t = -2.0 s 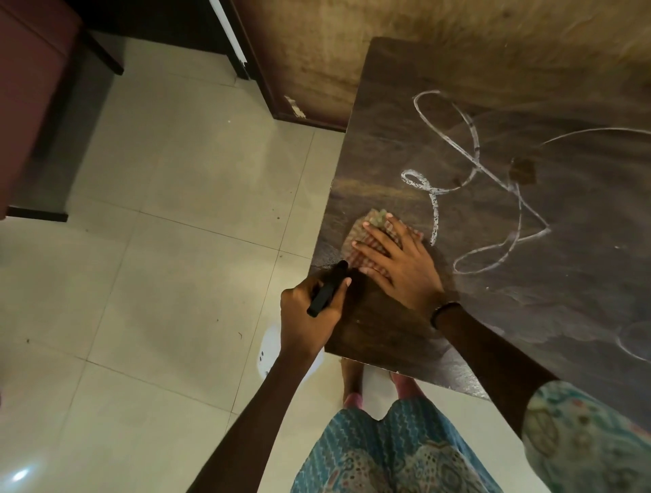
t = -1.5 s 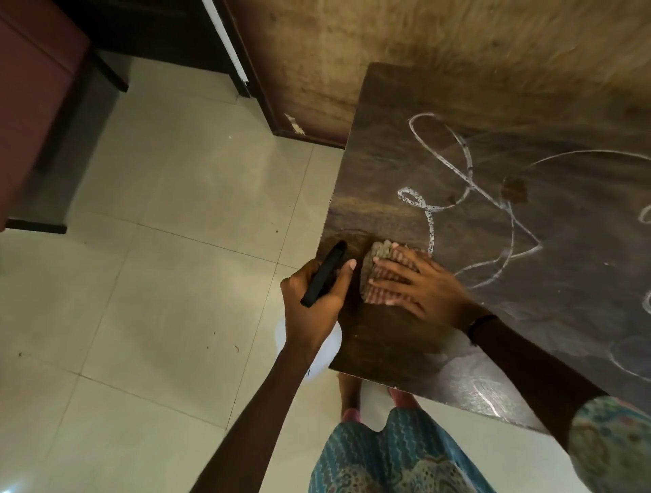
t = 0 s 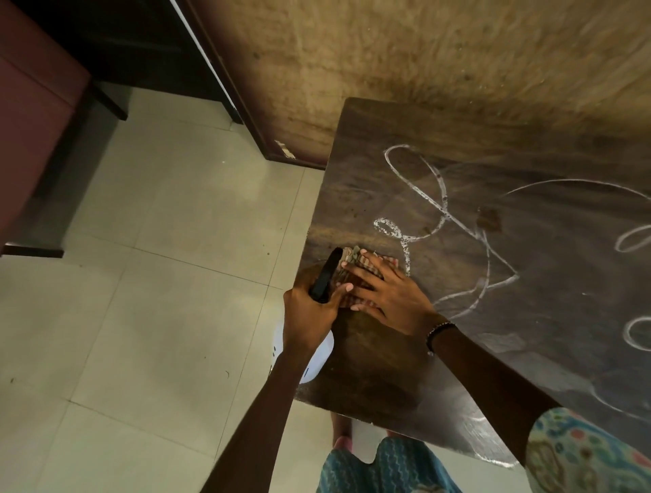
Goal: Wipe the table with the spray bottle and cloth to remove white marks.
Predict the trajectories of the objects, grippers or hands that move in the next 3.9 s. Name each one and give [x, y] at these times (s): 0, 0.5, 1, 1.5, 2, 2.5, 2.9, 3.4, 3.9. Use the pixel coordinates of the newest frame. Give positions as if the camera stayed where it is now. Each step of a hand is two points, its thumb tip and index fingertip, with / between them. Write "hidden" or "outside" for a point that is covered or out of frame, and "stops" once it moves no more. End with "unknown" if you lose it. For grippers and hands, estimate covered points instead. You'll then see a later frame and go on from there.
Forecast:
white spray bottle with black nozzle: [309, 317] [305, 309] [303, 303] [319, 279] [336, 261] [333, 257] [314, 240] [308, 214] [322, 196]
red checked cloth: [364, 278] [380, 230] [373, 239] [362, 255] [398, 223] [400, 218] [391, 167] [392, 182] [373, 173]
left hand: [353, 285]/[328, 275] [346, 278]/[333, 275] [339, 267]/[326, 263] [362, 247]/[341, 237] [382, 229]/[358, 225] [377, 224]/[355, 228] [358, 208]/[339, 214] [352, 183]/[334, 186] [366, 161]/[345, 161]
right hand: [357, 304]/[346, 283] [370, 250]/[366, 227] [372, 262]/[359, 242] [360, 279]/[343, 258] [396, 245]/[385, 225] [397, 239]/[385, 220] [381, 185]/[377, 166] [392, 201]/[379, 187] [373, 195]/[361, 183]

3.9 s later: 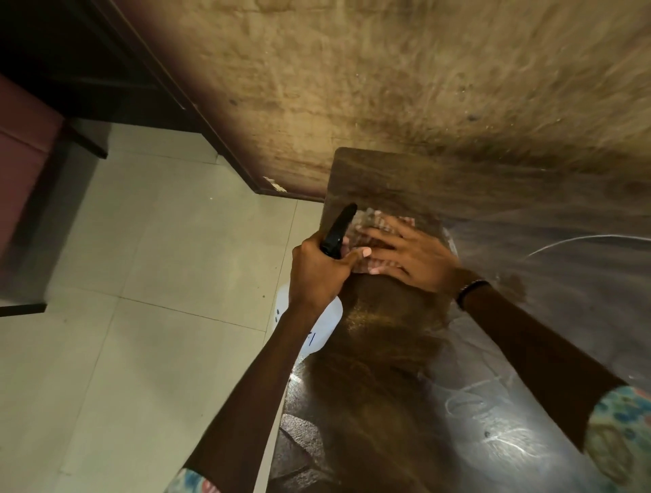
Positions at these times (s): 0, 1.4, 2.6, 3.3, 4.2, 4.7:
white spray bottle with black nozzle: [317, 285] [307, 270] [447, 272] [437, 268] [466, 360] [466, 417]
red checked cloth: [374, 240] [392, 169] [552, 218] [453, 196] [540, 196] [549, 225]
left hand: [367, 244]/[342, 238] [357, 231]/[338, 231] [515, 241]/[480, 246] [498, 238]/[475, 238] [534, 336]/[509, 328] [541, 387]/[496, 384]
right hand: [376, 267]/[362, 250] [382, 188]/[377, 164] [553, 240]/[530, 219] [455, 223]/[432, 211] [525, 216]/[512, 191] [541, 249]/[523, 223]

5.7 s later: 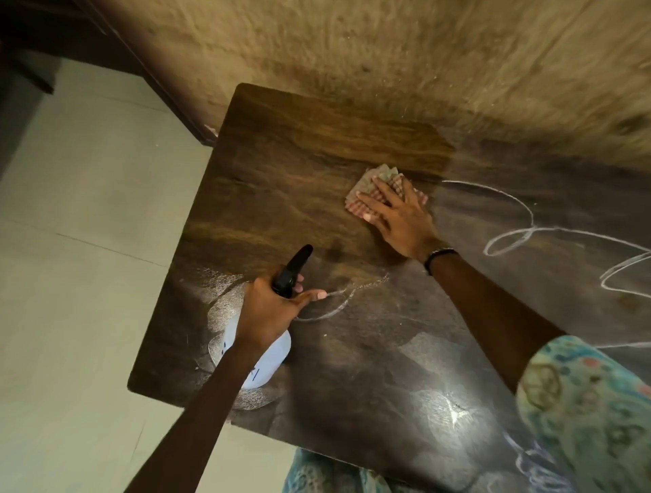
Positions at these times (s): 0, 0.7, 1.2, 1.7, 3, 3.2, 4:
white spray bottle with black nozzle: [264, 320] [256, 377] [230, 390] [226, 391] [225, 459] [220, 464] outside
red checked cloth: [380, 195] [363, 233] [361, 253] [333, 310] [371, 293] [329, 307] [292, 373]
left hand: [325, 292]/[307, 275] [328, 367]/[301, 354] [297, 366]/[275, 360] [289, 370]/[272, 361] [295, 439]/[272, 423] [289, 448]/[271, 430] outside/[254, 484]
right hand: [367, 214]/[360, 193] [357, 254]/[348, 233] [356, 274]/[344, 251] [332, 334]/[316, 316] [366, 314]/[358, 288] [320, 330]/[311, 307] [294, 397]/[275, 378]

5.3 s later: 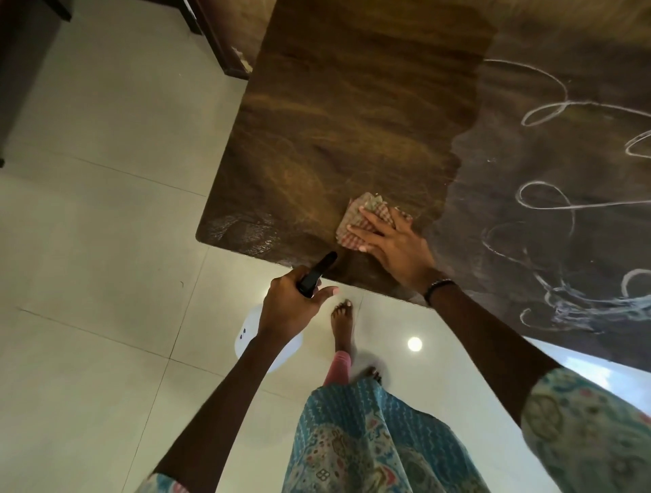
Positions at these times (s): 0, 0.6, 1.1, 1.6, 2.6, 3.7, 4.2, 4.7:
white spray bottle with black nozzle: [283, 315] [300, 304] [356, 328] [394, 354] [409, 359] [465, 384] [487, 377] [500, 356]
red checked cloth: [369, 223] [390, 217] [420, 210] [423, 214] [422, 282] [484, 258] [493, 275] [526, 269]
left hand: [337, 287]/[318, 284] [357, 283]/[335, 279] [422, 323]/[401, 302] [449, 324]/[418, 315] [452, 322]/[430, 311] [520, 359]/[493, 358] [542, 356]/[513, 347] [546, 317]/[508, 297]
right hand: [365, 245]/[354, 225] [387, 244]/[374, 220] [423, 231]/[403, 216] [428, 234]/[409, 223] [441, 308]/[417, 301] [500, 272]/[472, 266] [504, 297]/[481, 290] [535, 291]/[512, 281]

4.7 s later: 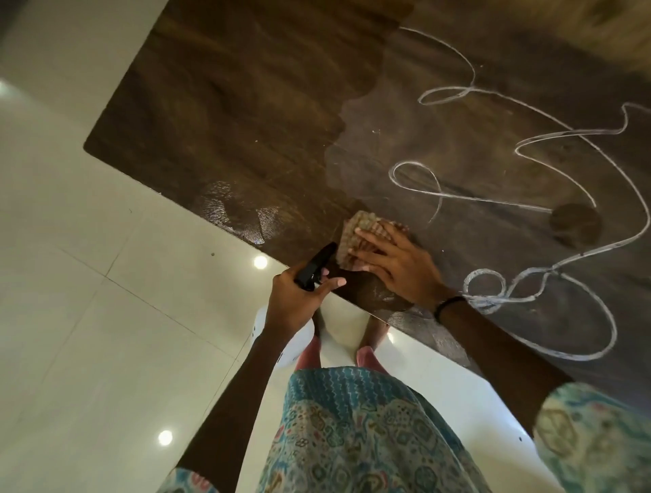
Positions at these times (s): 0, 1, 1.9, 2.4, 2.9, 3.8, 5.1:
white spray bottle with black nozzle: [292, 305] [325, 261] [294, 208] [275, 184] [307, 160] [346, 145] [316, 97]
red checked cloth: [369, 242] [428, 248] [360, 200] [340, 139] [395, 137] [451, 157] [406, 63]
left hand: [343, 280]/[327, 258] [376, 227]/[345, 235] [348, 176]/[324, 185] [329, 153]/[308, 156] [365, 137]/[344, 143] [409, 129]/[381, 131] [375, 77]/[354, 83]
right hand: [371, 264]/[356, 251] [428, 270]/[412, 253] [365, 220]/[348, 211] [337, 163]/[325, 151] [391, 155]/[380, 143] [449, 178]/[439, 159] [398, 83]/[389, 68]

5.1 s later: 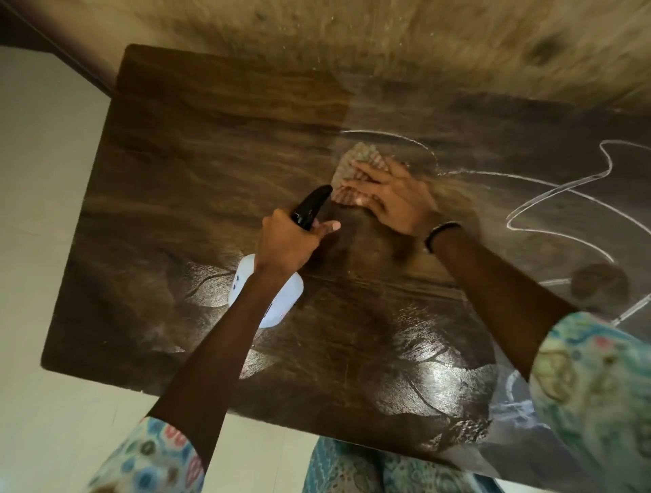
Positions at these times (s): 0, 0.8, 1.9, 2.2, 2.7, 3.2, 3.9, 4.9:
white spray bottle with black nozzle: [281, 258] [338, 219] [295, 189] [285, 188] [298, 193] [374, 206] [483, 195] [441, 173]
red checked cloth: [363, 174] [436, 173] [363, 80] [347, 149] [374, 126] [462, 126] [591, 169] [528, 138]
left hand: [339, 219]/[317, 226] [403, 188]/[372, 188] [351, 150]/[323, 156] [344, 148]/[315, 154] [357, 158]/[331, 159] [438, 174]/[413, 178] [567, 166]/[515, 167] [506, 136]/[475, 146]
right hand: [362, 197]/[346, 180] [440, 194]/[424, 177] [358, 96]/[349, 75] [354, 169]/[335, 162] [378, 148]/[361, 135] [460, 147]/[441, 134] [598, 192]/[572, 174] [530, 160]/[507, 147]

